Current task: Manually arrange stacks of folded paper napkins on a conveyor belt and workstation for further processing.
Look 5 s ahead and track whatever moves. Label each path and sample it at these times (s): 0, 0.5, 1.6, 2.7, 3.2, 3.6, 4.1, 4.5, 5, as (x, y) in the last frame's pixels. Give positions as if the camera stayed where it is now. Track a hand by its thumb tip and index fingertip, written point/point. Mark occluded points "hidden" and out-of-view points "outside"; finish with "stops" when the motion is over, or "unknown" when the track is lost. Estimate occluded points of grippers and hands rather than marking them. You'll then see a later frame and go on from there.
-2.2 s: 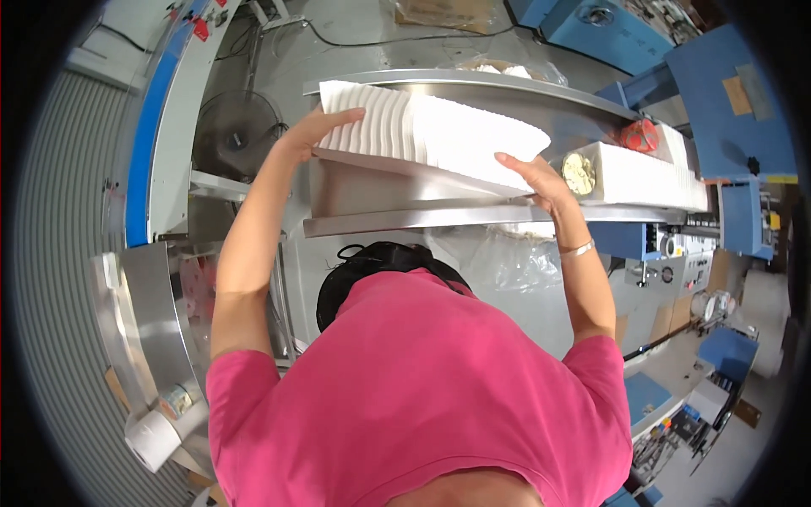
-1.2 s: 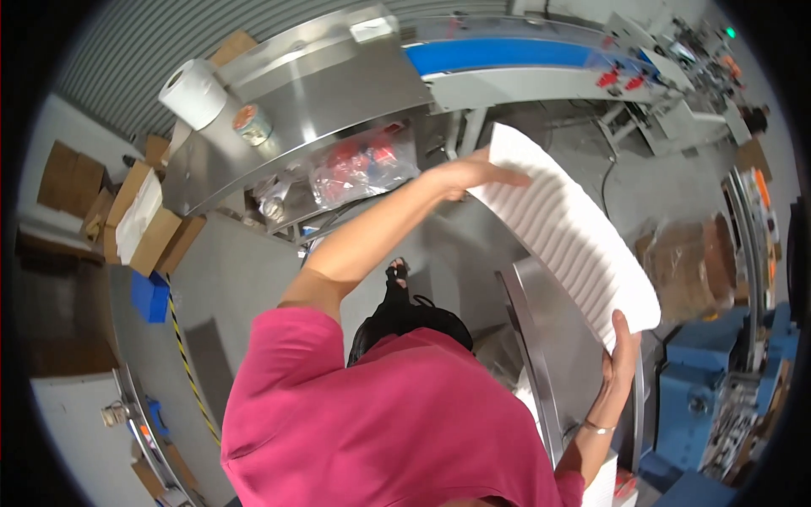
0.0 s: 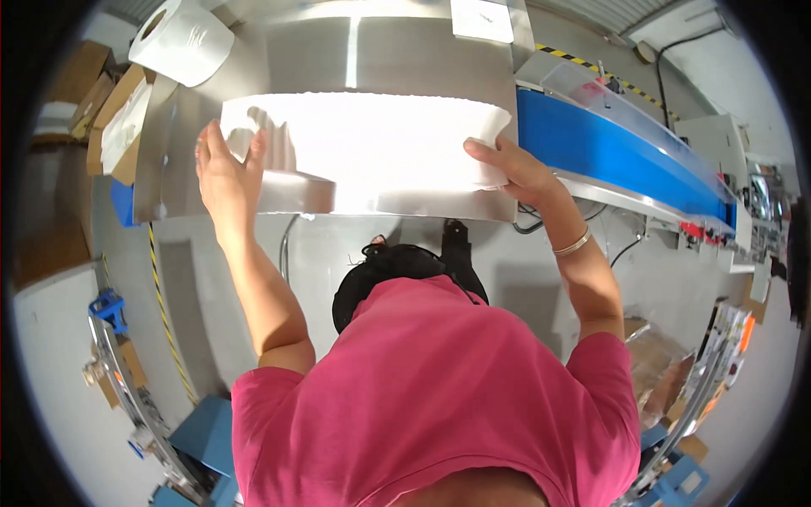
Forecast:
long row of folded white napkins: (367, 142) (413, 126) stops
white napkin bundle: hidden (570, 128) (577, 134) (730, 189) (730, 189) (730, 189) hidden hidden hidden
white napkin bundle: hidden hidden hidden (605, 138) (730, 187) (730, 187) (730, 187) (730, 187) hidden
white napkin bundle: hidden hidden hidden hidden (515, 143) (604, 138) (664, 164) stops
white napkin bundle: hidden hidden hidden hidden hidden hidden (522, 141) (622, 142) (622, 142)
white napkin bundle: hidden hidden hidden hidden hidden hidden hidden (501, 125) (552, 126)
left hand: (271, 134)/(226, 123) (499, 168)/(487, 129) (471, 165)/(469, 134) (460, 165)/(458, 139) (466, 166)/(456, 136) (449, 163)/(450, 139) (440, 161)/(431, 136) (437, 163)/(444, 146) (424, 159)/(417, 135)
right hand: (471, 141)/(464, 139) (507, 153)/(488, 141) (565, 119)/(563, 129) (590, 125)/(597, 131) (498, 141)/(491, 122) (592, 125)/(614, 116) (526, 124)/(521, 121) (538, 134)/(545, 102) (558, 114)/(554, 121)

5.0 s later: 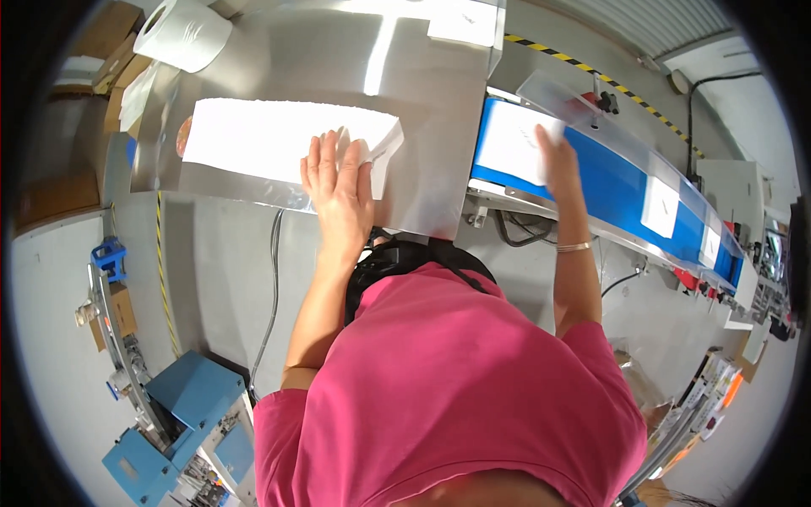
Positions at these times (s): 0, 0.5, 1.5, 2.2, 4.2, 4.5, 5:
white napkin bundle: (517, 142) (625, 185) (625, 185) (625, 185) hidden hidden hidden
white napkin bundle: hidden (400, 155) (640, 196) (640, 196) hidden hidden hidden
white napkin bundle: hidden hidden (425, 153) (626, 190) hidden hidden hidden
white napkin bundle: hidden hidden hidden (350, 152) (710, 256) (710, 256) hidden
white napkin bundle: hidden hidden hidden hidden (520, 141) (685, 247) (685, 247)
white napkin bundle: hidden hidden hidden hidden hidden (188, 172) (411, 137)
left hand: (363, 168)/(356, 144) (372, 172)/(366, 144) (345, 165)/(330, 138) (349, 166)/(337, 137) (307, 157)/(303, 135) (310, 162)/(313, 144) (297, 156)/(290, 133)
right hand: (537, 129)/(536, 136) (411, 159)/(402, 122) (454, 130)/(457, 128) (388, 154)/(384, 125) (544, 131)/(558, 140) (466, 131)/(486, 99) (467, 121)/(474, 122)

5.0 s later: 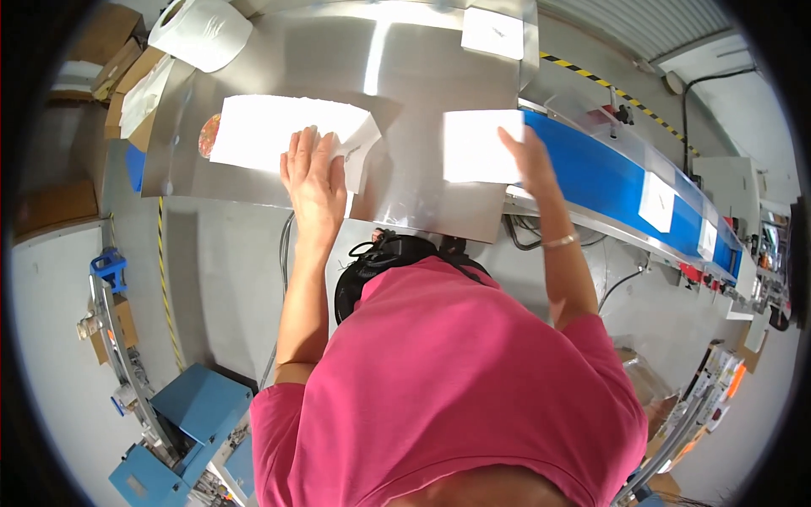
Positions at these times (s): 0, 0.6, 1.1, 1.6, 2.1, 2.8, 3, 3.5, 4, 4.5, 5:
white napkin bundle: (482, 146) (705, 242) (705, 242) (705, 242) (705, 242) (705, 242) (705, 242) hidden hidden hidden hidden
white napkin bundle: hidden (377, 151) (549, 153) (674, 218) (674, 218) (674, 218) (674, 218) (674, 218) hidden hidden hidden
white napkin bundle: hidden hidden hidden (353, 147) (561, 149) (642, 192) (642, 192) (642, 192) (642, 192) (642, 192) hidden
white napkin bundle: hidden hidden hidden hidden hidden (373, 143) (506, 139) (546, 143) stops
white napkin bundle: hidden hidden hidden hidden hidden hidden hidden (315, 136) (502, 144) (577, 165) (577, 165)
left hand: (339, 159)/(332, 135) (345, 165)/(346, 145) (326, 157)/(324, 133) (339, 161)/(333, 136) (320, 153)/(318, 130) (311, 150)/(301, 126) (305, 152)/(304, 130) (312, 157)/(318, 142) (314, 156)/(305, 133) (313, 161)/(317, 142) (310, 164)/(317, 145)
right hand: (500, 131)/(503, 131) (392, 161)/(384, 118) (563, 143)/(575, 141) (381, 156)/(375, 128) (568, 145)/(593, 145) (424, 133)/(427, 124) (534, 132)/(539, 138) (381, 147)/(382, 107) (532, 140)/(534, 143) (419, 140)/(422, 102) (344, 141)/(342, 112)

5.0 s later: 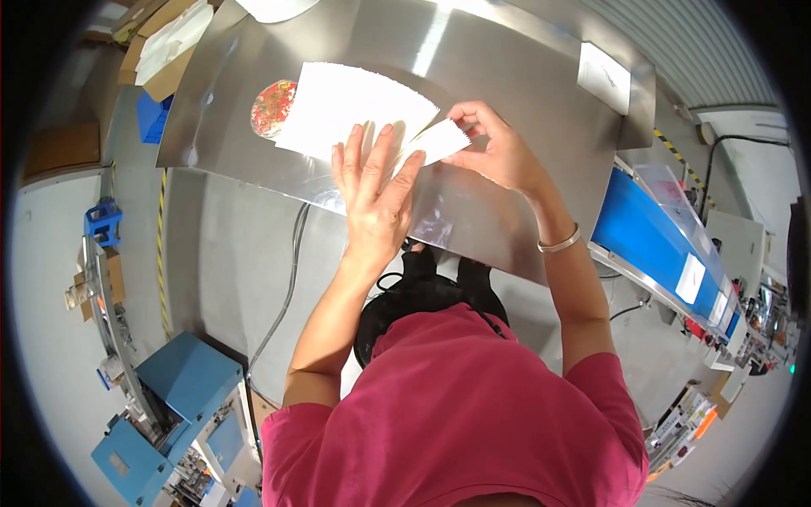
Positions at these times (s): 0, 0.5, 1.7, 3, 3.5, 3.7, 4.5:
white napkin bundle: (437, 142) (443, 143) (528, 141) (617, 207) (600, 190) (624, 205) (702, 285)
left hand: (402, 177)/(420, 158) (405, 174)/(415, 149) (397, 151)/(386, 130) (367, 144)/(366, 112) (363, 148)/(367, 116) (376, 148)/(385, 121) (387, 144)/(368, 104)
right hand: (448, 158)/(450, 121) (447, 153)/(442, 128) (519, 102)/(495, 100) (559, 190)/(571, 171) (596, 184)/(593, 177) (626, 221)/(631, 205) (489, 139)/(484, 122)

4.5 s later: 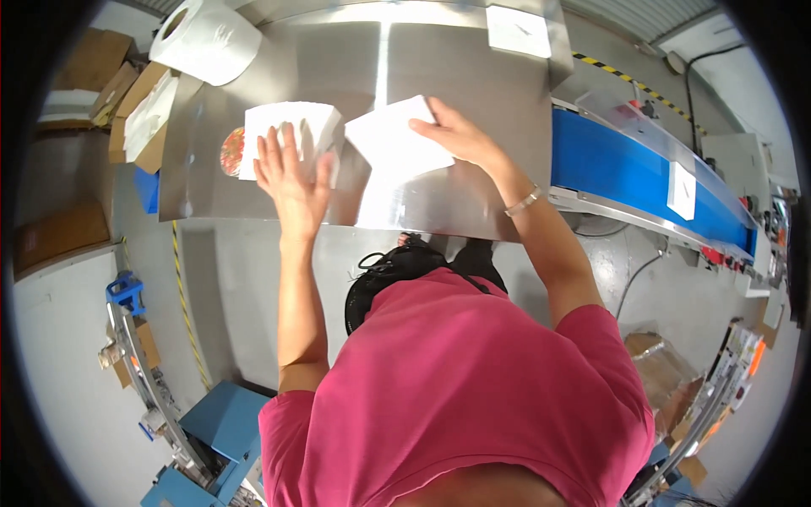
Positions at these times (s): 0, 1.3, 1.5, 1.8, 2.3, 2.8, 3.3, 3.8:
long row of folded white napkins: (290, 141) (290, 141) (290, 141) (290, 141) (290, 141) (290, 141) (290, 141) (269, 135)
white napkin bundle: (398, 137) (692, 196) (692, 196) (692, 196) (692, 196) hidden hidden hidden
white napkin bundle: hidden (571, 137) (598, 151) (688, 189) stops
white napkin bundle: hidden hidden hidden (322, 134) (575, 138) (640, 169) stops
white napkin bundle: hidden hidden hidden hidden hidden (304, 135) (546, 135) (638, 165)
left hand: (326, 156)/(299, 129) (300, 155)/(296, 134) (302, 159)/(303, 140) (313, 158)/(307, 136) (290, 158)/(282, 135) (301, 159)/(298, 142) (275, 159)/(266, 138) (286, 161)/(286, 145)
right hand: (413, 124)/(410, 112) (590, 140)/(601, 134) (570, 125)/(595, 112) (347, 145)/(336, 111) (585, 146)/(595, 130) (340, 144)/(328, 110) (559, 144)/(561, 131) (360, 141)/(348, 103)

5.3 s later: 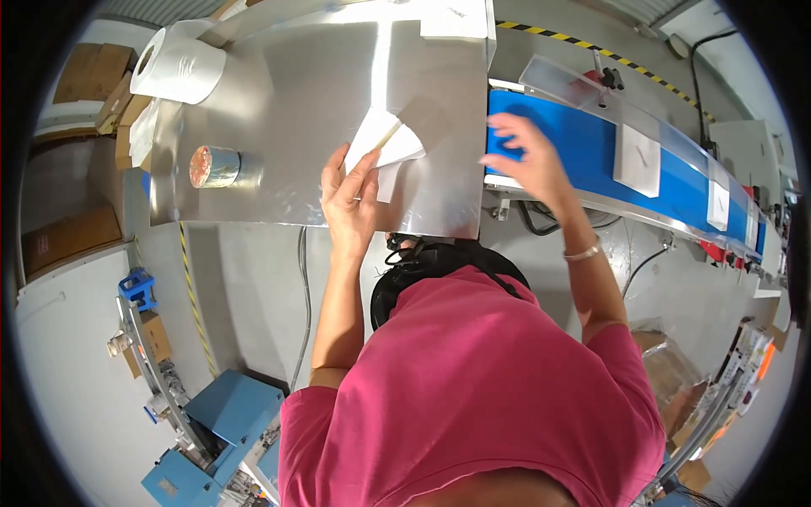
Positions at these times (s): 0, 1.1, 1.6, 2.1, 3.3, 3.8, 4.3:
white napkin bundle: (400, 147) (675, 184) (675, 184) (675, 184) hidden hidden hidden
white napkin bundle: (371, 136) (536, 173) (584, 146) (687, 189) hidden hidden hidden
gold-topped tin can: hidden hidden hidden hidden (449, 487) (449, 487) (471, 481)
left hand: (372, 175)/(376, 154) (501, 163)/(515, 156) (543, 130)/(544, 109) (497, 151)/(499, 148) unknown
right hand: (489, 161)/(496, 120) (622, 141)/(615, 129) (611, 148)/(603, 142) (676, 217)/(685, 223) (390, 387)/(394, 384) (438, 498)/(444, 503) (440, 481)/(454, 488)

